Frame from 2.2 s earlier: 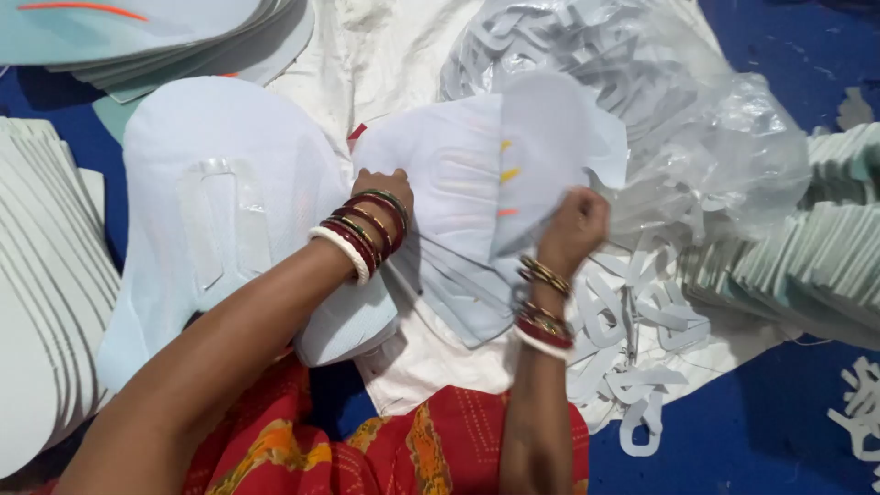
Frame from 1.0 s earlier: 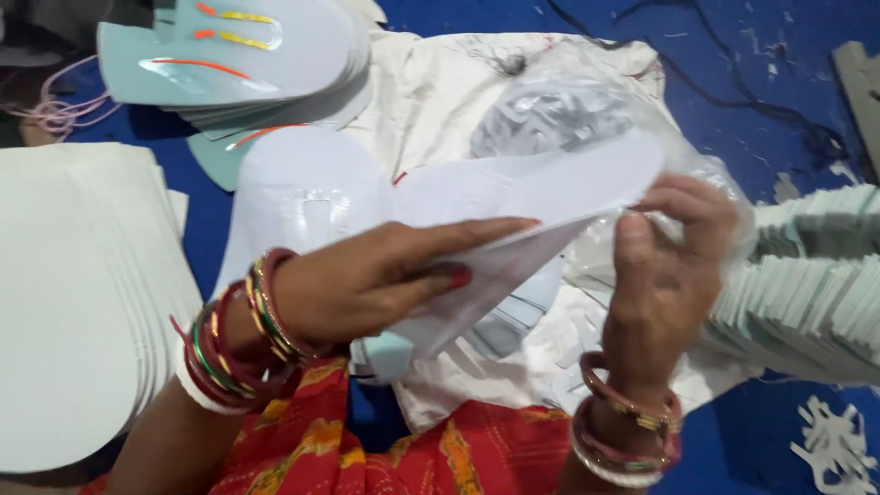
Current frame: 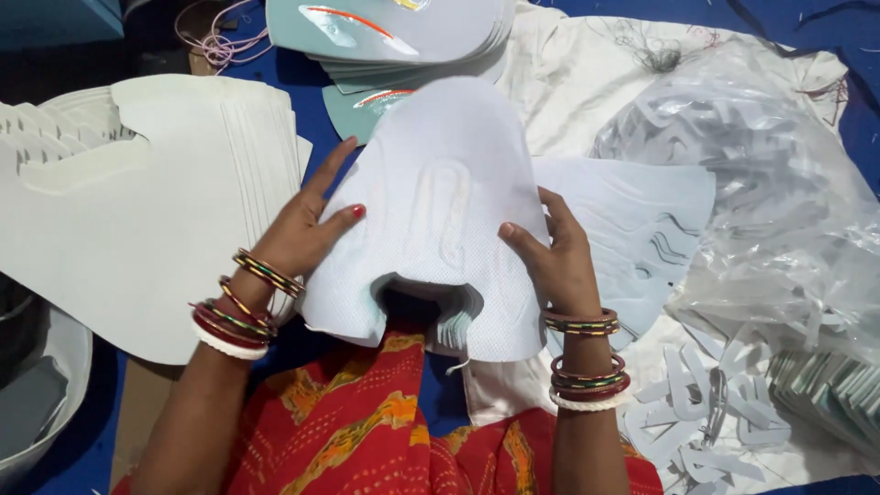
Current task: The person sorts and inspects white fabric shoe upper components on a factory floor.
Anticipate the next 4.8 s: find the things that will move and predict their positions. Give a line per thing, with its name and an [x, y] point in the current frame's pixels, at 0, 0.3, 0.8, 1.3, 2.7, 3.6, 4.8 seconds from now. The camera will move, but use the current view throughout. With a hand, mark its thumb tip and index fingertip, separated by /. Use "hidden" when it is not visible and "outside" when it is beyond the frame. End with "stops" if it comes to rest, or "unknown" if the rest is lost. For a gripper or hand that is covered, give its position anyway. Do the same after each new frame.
white and mint shoe upper with orange and yellow stripes: [437, 220] [433, 214] [424, 199] stops
white and mint shoe upper with orange and yellow stripes: [626, 227] [626, 227] [626, 227] [626, 227] [626, 227] [626, 227] [611, 212]
white U-shaped reinforcement strip: hidden hidden [712, 396] [714, 395] [420, 190] [428, 189] [428, 189]
left hand: [364, 210]/[355, 137] [361, 217]/[374, 200] [282, 322]/[301, 247] unknown
right hand: [502, 226]/[522, 190] [491, 226]/[536, 189] [565, 311]/[577, 297] [704, 395]/[720, 392] [451, 201]/[458, 170] [436, 267]/[455, 214] [551, 214]/[546, 214]

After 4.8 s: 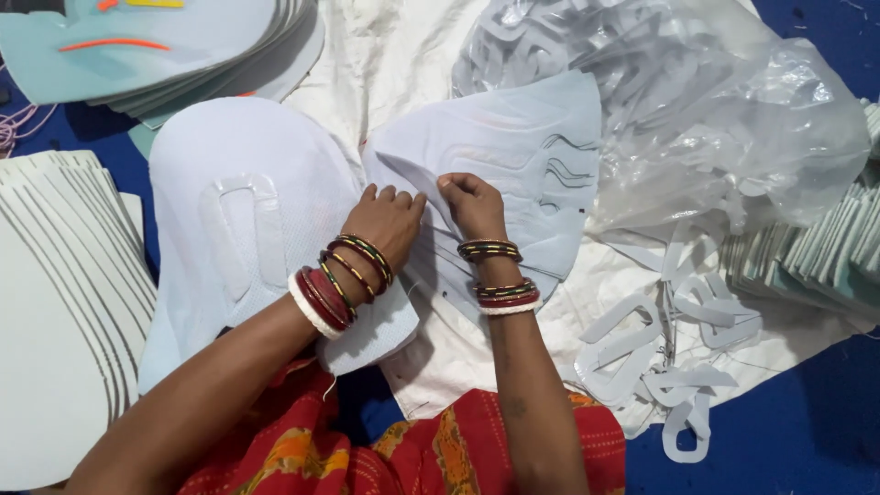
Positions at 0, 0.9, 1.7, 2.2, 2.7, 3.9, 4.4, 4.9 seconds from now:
white and mint shoe upper with orange and yellow stripes: [495, 158] [497, 154] [564, 102] [635, 85] outside [258, 241] [248, 232] [248, 232]
white U-shaped reinforcement strip: [619, 346] [619, 346] [619, 346] [619, 346] [619, 346] [619, 346] [619, 346] [624, 316]
left hand: [407, 224]/[413, 202] [425, 190]/[408, 188] [430, 184]/[422, 186] [415, 156]/[421, 173] [564, 289]/[534, 113] [180, 290]/[116, 208] unknown
right hand: [440, 181]/[437, 183] [445, 176]/[446, 180] [719, 25]/[715, 31] unknown

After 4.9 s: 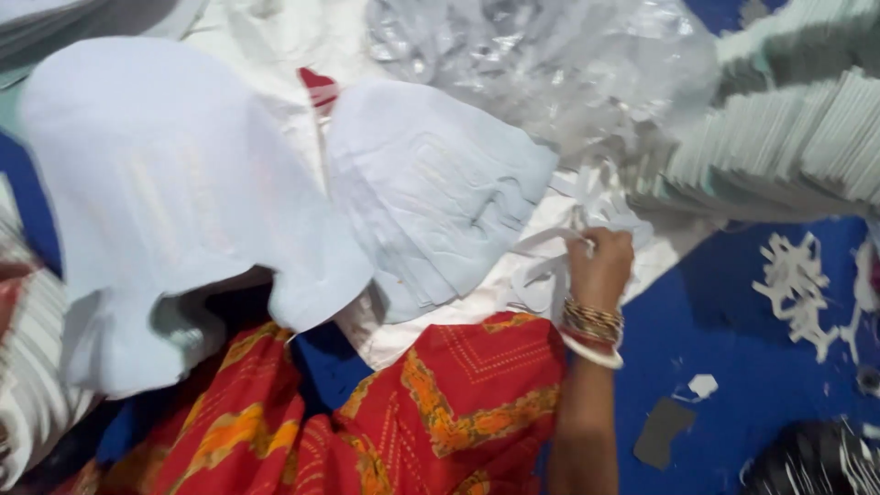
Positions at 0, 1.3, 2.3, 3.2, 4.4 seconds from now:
white and mint shoe upper with orange and yellow stripes: [437, 179] [437, 179] [437, 179] [430, 173] [634, 265]
white U-shaped reinforcement strip: [553, 254] [203, 215] [175, 204] stops
left hand: [134, 306]/[119, 265] [126, 203]/[120, 185] [388, 335]/[395, 318] [379, 221]/[383, 220] [517, 347]/[507, 183]
right hand: [571, 242]/[585, 235] [183, 196]/[183, 174] [385, 215]/[396, 206] [419, 184]/[416, 189] [713, 287]/[722, 265]

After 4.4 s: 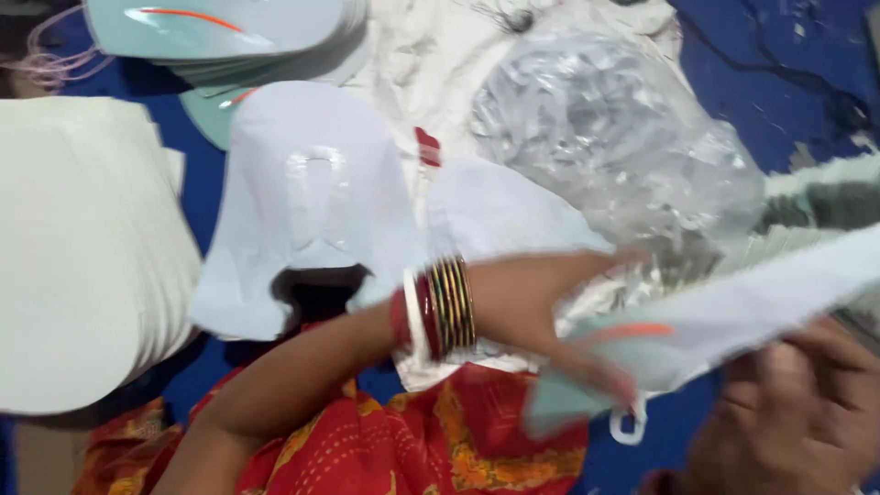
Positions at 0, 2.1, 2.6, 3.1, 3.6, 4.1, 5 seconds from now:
white and mint shoe upper with orange and yellow stripes: [715, 323] [330, 194] stops
white U-shaped reinforcement strip: hidden [594, 381] [507, 360] [433, 283] [348, 193] [327, 176] [329, 194]
right hand: [779, 359]/[789, 345] [595, 380]/[598, 379] [532, 387]/[515, 361] [576, 388]/[600, 381] [371, 206]/[387, 192] [339, 179]/[354, 158] [346, 208]/[347, 153]

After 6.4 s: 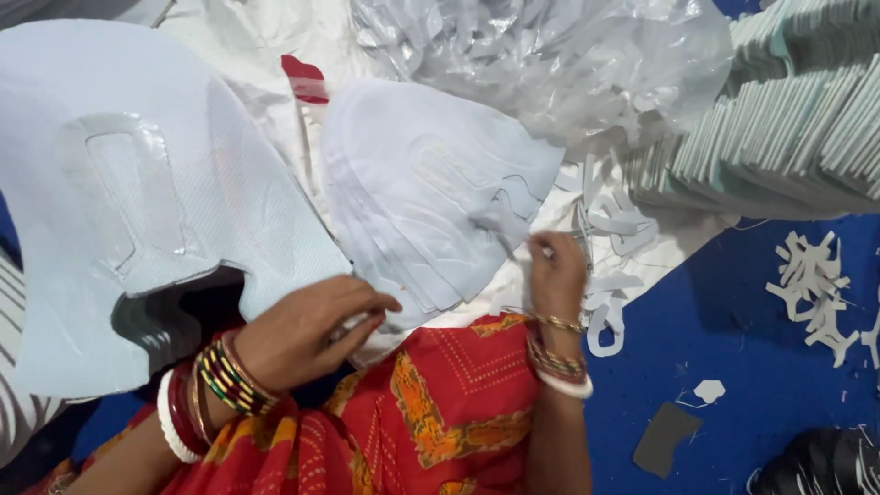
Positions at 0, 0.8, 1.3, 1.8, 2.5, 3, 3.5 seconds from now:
white and mint shoe upper with orange and yellow stripes: [440, 172] [440, 172] [445, 176] [458, 162] [686, 88] [707, 159] [773, 386]
small fanned stack of white shoe uppers: [429, 193] [429, 193] [429, 193] [427, 220] [415, 140] [375, 173] [375, 173]
white U-shaped reinforcement strip: [512, 220] [511, 280] [511, 280] hidden hidden hidden hidden
left hand: [373, 326]/[390, 309] [289, 258]/[304, 236] [290, 251]/[304, 232] [423, 150]/[351, 30] [318, 80]/outside [336, 65]/[299, 23] outside/[664, 393]
right hand: [537, 244]/[540, 238] [348, 178]/[361, 174] [356, 171]/[368, 172] [461, 151]/[453, 162] [812, 165]/[795, 170] unknown

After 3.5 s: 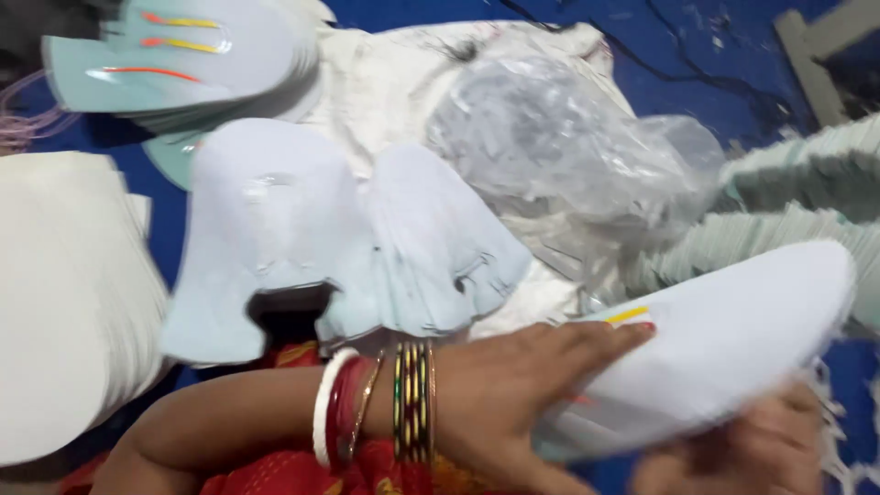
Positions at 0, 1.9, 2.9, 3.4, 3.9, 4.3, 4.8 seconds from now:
white and mint shoe upper with orange and yellow stripes: [701, 351] [242, 212] stops
white U-shaped reinforcement strip: hidden [554, 338] [282, 239] [253, 211] [249, 209] [250, 201] [250, 201]
right hand: [733, 392]/[709, 347] [567, 323]/[571, 325] [313, 217]/[311, 208] [269, 190]/[284, 175] [270, 198]/[265, 174] [268, 257]/[271, 195] [383, 147]/[392, 142]

